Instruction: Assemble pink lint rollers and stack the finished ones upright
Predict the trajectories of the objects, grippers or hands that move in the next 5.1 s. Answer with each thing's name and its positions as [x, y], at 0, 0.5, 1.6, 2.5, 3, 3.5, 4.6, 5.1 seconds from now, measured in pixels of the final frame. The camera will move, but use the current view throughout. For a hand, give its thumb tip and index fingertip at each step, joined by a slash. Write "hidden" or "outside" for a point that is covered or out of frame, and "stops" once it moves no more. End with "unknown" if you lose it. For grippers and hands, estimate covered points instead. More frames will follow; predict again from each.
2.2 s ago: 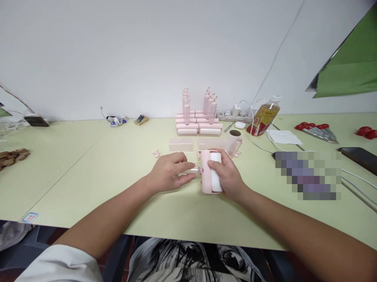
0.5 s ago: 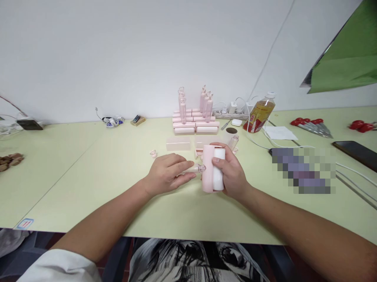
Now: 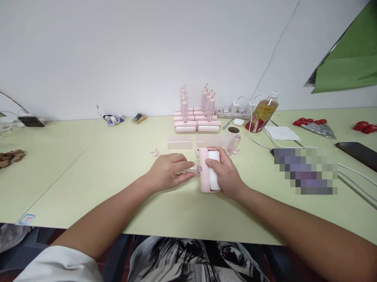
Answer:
pink lint roller head with white roll: [210, 170] [215, 164] [257, 166] [261, 168] [262, 168] [208, 139] [194, 152] [191, 151]
clear pink roller handle: [191, 170] [192, 165] [216, 161] [221, 170] [220, 172] [211, 174] [206, 177] [205, 172]
pink heart-loop handle cap: [155, 152] [155, 152] [187, 162] [194, 174] [194, 175] [214, 196] [216, 197] [220, 196]
translucent roller cover: [180, 143] [180, 143] [180, 143] [180, 143] [180, 143] [180, 143] [189, 148] [188, 146]
left hand: [193, 174]/[194, 167] [195, 172]/[193, 164] [190, 158]/[184, 161] [199, 175]/[187, 183] [200, 177]/[190, 185] [175, 150]/[175, 135] [181, 154]/[180, 148] [207, 190]/[220, 187]
right hand: [206, 159]/[209, 151] [225, 146]/[208, 148] [210, 162]/[218, 159] [213, 171]/[214, 172] [212, 170]/[212, 173] [204, 161]/[203, 166] [196, 170]/[199, 168] [200, 159]/[202, 167]

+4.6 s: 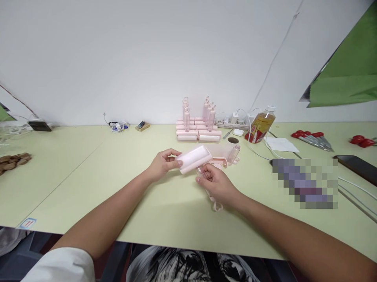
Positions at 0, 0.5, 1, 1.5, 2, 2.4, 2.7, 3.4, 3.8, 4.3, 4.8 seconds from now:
pink lint roller head with white roll: [195, 160] [192, 158] [171, 143] [163, 119] stops
clear pink roller handle: [207, 185] [206, 180] [171, 125] [161, 109] stops
pink heart-loop handle cap: [217, 205] [220, 204] [170, 108] [159, 98] stops
translucent roller cover: [191, 156] [190, 154] [171, 148] [162, 122] stops
white adhesive roll: [232, 148] [232, 148] [232, 148] [232, 148] [232, 148] [232, 148] [231, 147] [218, 168] [208, 185] [207, 185] [207, 181]
round pink end cap: hidden hidden [207, 165] [207, 165] [207, 165] [207, 165] [207, 165] [210, 167] [188, 160] [200, 169] [202, 165]
left hand: [183, 161]/[181, 155] [208, 198]/[220, 196] [169, 117]/[167, 118] [158, 103]/[155, 99] [159, 106]/[150, 98] [194, 151]/[198, 150] [202, 151]/[205, 150] [207, 172]/[209, 175] [191, 158]/[189, 159] [198, 174]/[200, 168] [202, 185]/[195, 151]
right hand: [197, 177]/[200, 176] [201, 167]/[203, 175] [195, 176]/[189, 184] [189, 189]/[187, 189] [190, 190]/[187, 189] [241, 140]/[236, 137] [245, 134]/[230, 141] unknown

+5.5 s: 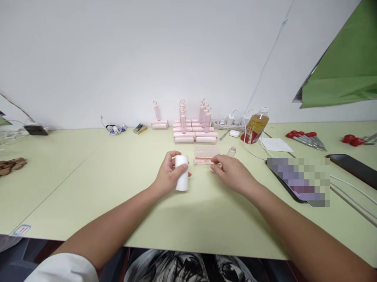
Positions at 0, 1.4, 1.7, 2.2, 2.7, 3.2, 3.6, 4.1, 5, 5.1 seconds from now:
white adhesive roll: [182, 173] [183, 163] [188, 163] [189, 163] [190, 163] [190, 161] [186, 171] [175, 160] [177, 161] [178, 162]
pink roller frame: [204, 161] [204, 161] [204, 161] hidden hidden hidden hidden [206, 161] [196, 190] [196, 191]
left hand: [189, 165]/[181, 156] [174, 153]/[174, 159] [178, 155]/[179, 161] [178, 154]/[179, 162] [180, 155]/[182, 161] [178, 154]/[184, 164] [187, 177]/[192, 155] [174, 161]/[179, 147] [180, 161]/[177, 148] [181, 162]/[178, 149]
right hand: [211, 165]/[210, 165] [203, 170]/[209, 174] [201, 170]/[203, 172] [202, 169]/[204, 167] [203, 169]/[203, 165] [205, 171]/[208, 154] [202, 175]/[200, 158] [215, 165]/[213, 158] [208, 178]/[199, 177] [207, 178]/[199, 178]

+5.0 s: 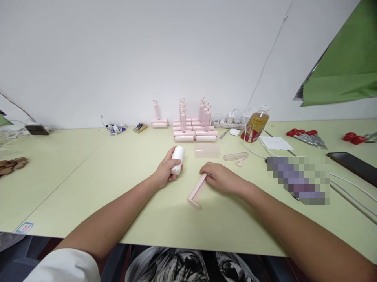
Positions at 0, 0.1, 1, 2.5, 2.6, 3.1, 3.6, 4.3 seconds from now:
white adhesive roll: [177, 160] [179, 161] [182, 163] [186, 173] [188, 173] [190, 173] [189, 170] [185, 169]
pink roller frame: [197, 189] [196, 189] [190, 181] [194, 183] [194, 183] [198, 182] [198, 179] [192, 172]
left hand: [180, 160]/[178, 147] [181, 161]/[179, 148] [182, 162]/[183, 150] [187, 177]/[193, 157] [187, 179]/[196, 158] [188, 186]/[200, 163] [188, 184]/[202, 166] [184, 181]/[191, 157]
right hand: [208, 176]/[200, 175] [207, 176]/[199, 176] [200, 172]/[202, 174] [201, 169]/[200, 172] [202, 168]/[199, 173] [199, 168]/[193, 175] [198, 165]/[195, 173] [203, 164]/[204, 165]

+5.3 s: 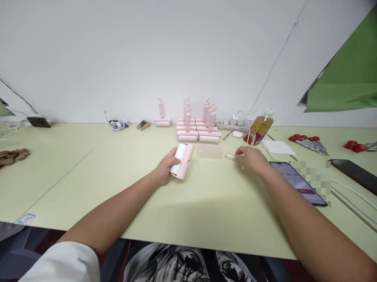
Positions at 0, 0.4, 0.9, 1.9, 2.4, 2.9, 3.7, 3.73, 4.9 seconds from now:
pink roller frame: [186, 161] [186, 161] [186, 159] [187, 162] [187, 164] [190, 168] [181, 155] [182, 156] [188, 160]
clear pink roller handle: [235, 157] [234, 157] [235, 147] [206, 166] [204, 168] [207, 176] [199, 156] [200, 157] [205, 162]
pink heart-loop handle cap: [243, 164] [243, 164] [243, 164] [243, 164] [243, 164] [243, 164] [229, 160] [226, 160] [222, 167]
left hand: [181, 161]/[186, 147] [182, 161]/[186, 148] [183, 160]/[185, 147] [185, 163]/[187, 151] [185, 165]/[188, 150] [190, 171]/[192, 154] [182, 158]/[180, 146] [183, 158]/[181, 147] [190, 163]/[185, 149]

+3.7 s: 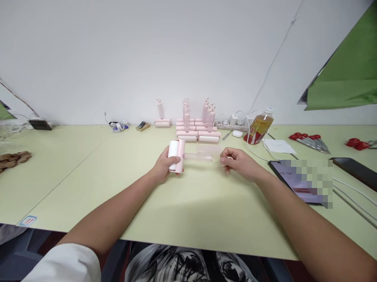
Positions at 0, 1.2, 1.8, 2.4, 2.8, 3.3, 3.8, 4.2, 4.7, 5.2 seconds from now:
white adhesive roll: [173, 155] [179, 158] [180, 160] [196, 166] [216, 149] [207, 156] [200, 159] [197, 161] [176, 148] [162, 139]
pink roller frame: [181, 157] [187, 160] [188, 162] [206, 165] [225, 149] [217, 156] [208, 160] [205, 162] [186, 185] [162, 134]
clear pink roller handle: [199, 157] [204, 163] [205, 165] [226, 161] [244, 151] [240, 159] [229, 162] [227, 164] [201, 164] [162, 125]
pink heart-loop handle cap: [225, 160] [221, 167] [223, 168] [252, 158] [272, 152] [269, 161] [258, 165] [254, 166] [214, 157] [160, 114]
translucent roller cover: [210, 150] [210, 150] [210, 150] [210, 150] [205, 148] [188, 152] [192, 157] [196, 160] [174, 148] [163, 141]
left hand: [181, 159]/[180, 147] [189, 164]/[184, 149] [191, 166]/[185, 152] [202, 173]/[207, 161] [206, 155]/[208, 143] [184, 153]/[187, 154] [193, 161]/[196, 158] [198, 167]/[201, 161] [207, 165]/[206, 160] [163, 121]/[159, 115]
right hand: [220, 162]/[226, 163] [217, 158]/[216, 158] [221, 154]/[218, 159] [223, 157]/[218, 156] [239, 148]/[239, 147] [230, 156]/[229, 154] [220, 158]/[218, 157] [214, 160]/[212, 160] [205, 178]/[198, 158] [204, 171]/[202, 156]

